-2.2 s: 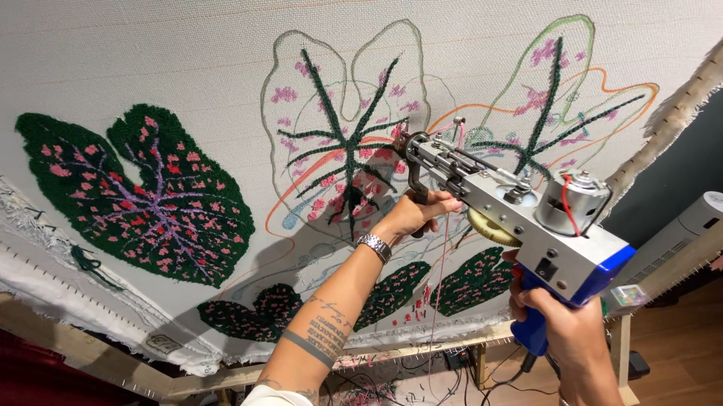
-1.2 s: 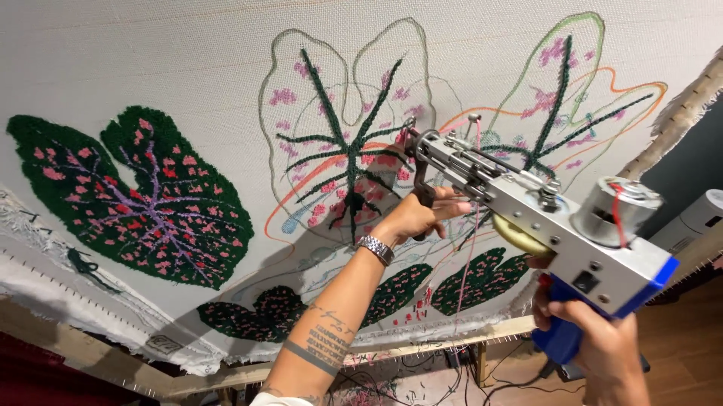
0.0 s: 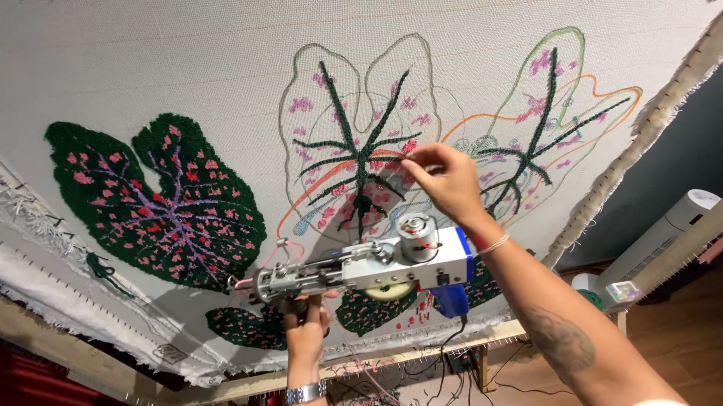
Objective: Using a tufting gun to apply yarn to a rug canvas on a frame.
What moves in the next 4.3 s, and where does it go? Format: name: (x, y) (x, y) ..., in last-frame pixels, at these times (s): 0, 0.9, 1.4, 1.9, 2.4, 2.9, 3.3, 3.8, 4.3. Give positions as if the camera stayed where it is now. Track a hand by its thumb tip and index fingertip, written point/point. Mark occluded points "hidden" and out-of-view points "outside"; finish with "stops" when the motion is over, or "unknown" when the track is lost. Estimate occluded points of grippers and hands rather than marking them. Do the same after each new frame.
silver and blue tufting gun: (378, 271) (374, 274) (361, 283) (373, 293) (392, 282) (496, 276) (532, 272) (552, 265) (587, 219)
left hand: (316, 290)/(326, 292) (311, 293)/(314, 293) (301, 303)/(308, 302) (310, 311)/(316, 310) (328, 300)/(331, 312) (401, 271)/(406, 274) (434, 273)/(436, 270) (449, 258)/(449, 257) (470, 199)/(470, 207)
right hand: (409, 163)/(411, 159) (411, 162)/(419, 161) (424, 164)/(425, 156) (403, 190)/(413, 150) (471, 285)/(445, 258) (521, 328)/(514, 320) (552, 324)/(542, 317) (586, 321)/(567, 307) (599, 280)/(596, 270)

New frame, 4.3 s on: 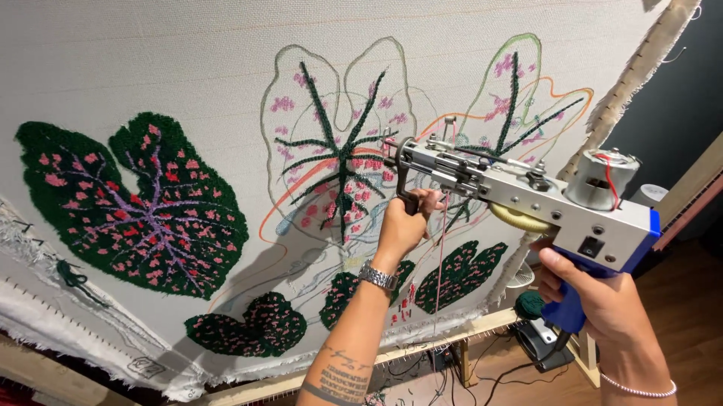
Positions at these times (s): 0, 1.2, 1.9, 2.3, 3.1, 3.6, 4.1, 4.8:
silver and blue tufting gun: (535, 205) (485, 195) (473, 192) (476, 188) (529, 195) (552, 200) (548, 201) (517, 192)
left hand: (435, 194)/(436, 202) (408, 172)/(414, 183) (399, 168)/(406, 180) (398, 164)/(406, 174) (438, 195)/(447, 184) (453, 204)/(462, 193) (442, 212)/(449, 197) (438, 189)/(441, 189)
right hand: (548, 256)/(546, 249) (484, 239)/(489, 234) (470, 232)/(475, 235) (474, 227)/(482, 231) (545, 242)/(545, 236) (571, 255)/(555, 251) (569, 257)/(552, 249) (532, 236)/(514, 235)

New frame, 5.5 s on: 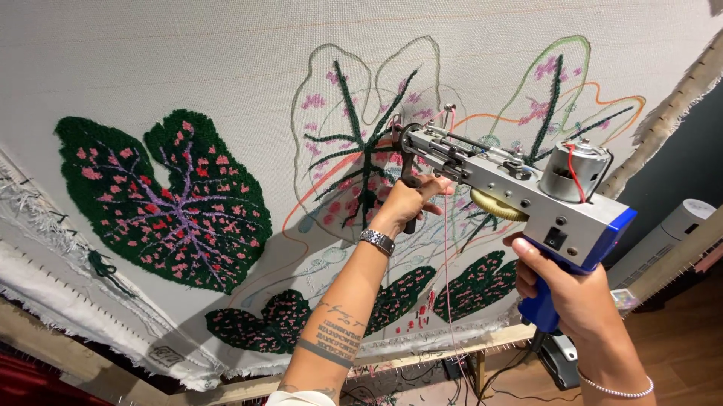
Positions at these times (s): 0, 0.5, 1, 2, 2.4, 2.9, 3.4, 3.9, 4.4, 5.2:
silver and blue tufting gun: (516, 197) (523, 198) (569, 212) (554, 207) (525, 200) (525, 202) (561, 212) (599, 218) (586, 224) (573, 228)
left hand: (446, 180)/(447, 185) (449, 178)/(449, 178) (474, 199)/(480, 201) (469, 204)/(472, 205) (455, 185)/(458, 191) (450, 181)/(450, 186) (464, 200)/(464, 192) (403, 146)/(393, 133) (376, 148)/(371, 147) (382, 144)/(378, 141)
right hand: (521, 244)/(520, 245) (524, 245)/(528, 245) (587, 268)/(578, 253) (564, 257)/(545, 246) (529, 248)/(523, 241) (530, 247)/(534, 245) (575, 268)/(557, 252) (616, 279)/(592, 266) (604, 288)/(583, 271) (595, 289)/(571, 271)

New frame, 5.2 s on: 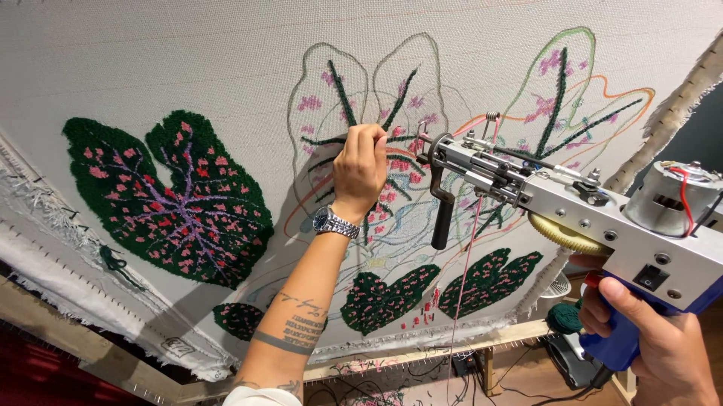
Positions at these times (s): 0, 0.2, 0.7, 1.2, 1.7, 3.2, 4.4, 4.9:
silver and blue tufting gun: (583, 221) (581, 220) (580, 217) (564, 211) (551, 202) (535, 197) (569, 213) (556, 208)
left hand: (386, 137)/(382, 135) (402, 142)/(392, 133) (395, 137)/(387, 136) (399, 173)/(399, 165) (425, 190)/(415, 183) (461, 185)/(459, 179) (391, 139)/(387, 132) (411, 179)/(402, 186)
right hand: (606, 283)/(582, 265) (603, 281)/(580, 261) (600, 278)/(575, 258) (585, 266)/(565, 250) (566, 255)/(548, 241) (540, 247)/(539, 235) (591, 271)/(581, 249) (574, 266)/(560, 248)

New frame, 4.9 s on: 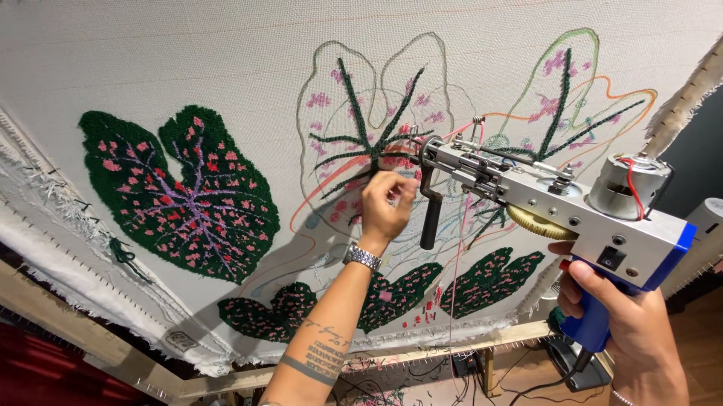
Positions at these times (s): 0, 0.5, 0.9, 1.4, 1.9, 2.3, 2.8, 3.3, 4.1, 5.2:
silver and blue tufting gun: (558, 210) (552, 207) (555, 207) (531, 202) (511, 199) (525, 198) (542, 200) (571, 217) (545, 202) (536, 196)
left hand: (414, 179)/(405, 186) (461, 210)/(461, 201) (469, 209)/(466, 201) (464, 199)/(458, 194) (454, 187)/(448, 177) (455, 183)/(449, 175) (465, 183)/(462, 181) (479, 204)/(489, 204) (470, 198)/(476, 197) (464, 181)/(466, 178)
right hand: (575, 268)/(562, 250) (571, 261)/(561, 242) (570, 261)/(558, 243) (534, 249)/(532, 236) (508, 242)/(515, 244) (523, 241)/(528, 240) (547, 250)/(544, 237) (591, 272)/(583, 254) (557, 249)/(551, 234) (541, 240)/(541, 234)

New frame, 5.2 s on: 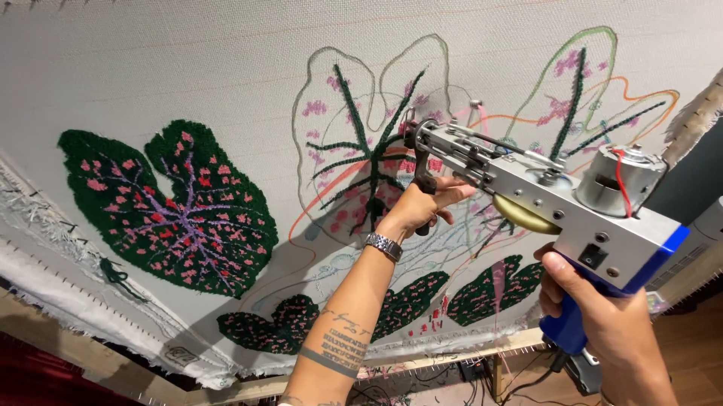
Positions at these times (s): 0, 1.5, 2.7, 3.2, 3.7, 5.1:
silver and blue tufting gun: (547, 210) (566, 220) (535, 212) (562, 222) (579, 234) (529, 214)
left hand: (469, 193)/(471, 188) (484, 224)/(485, 218) (460, 193)/(463, 186) (477, 205)/(468, 188) (487, 220)/(492, 215) (462, 192)/(462, 191)
right hand: (553, 260)/(552, 252) (587, 280)/(578, 262) (537, 260)/(541, 257) (579, 281)/(572, 261) (601, 298)/(585, 274) (533, 263)/(537, 265)

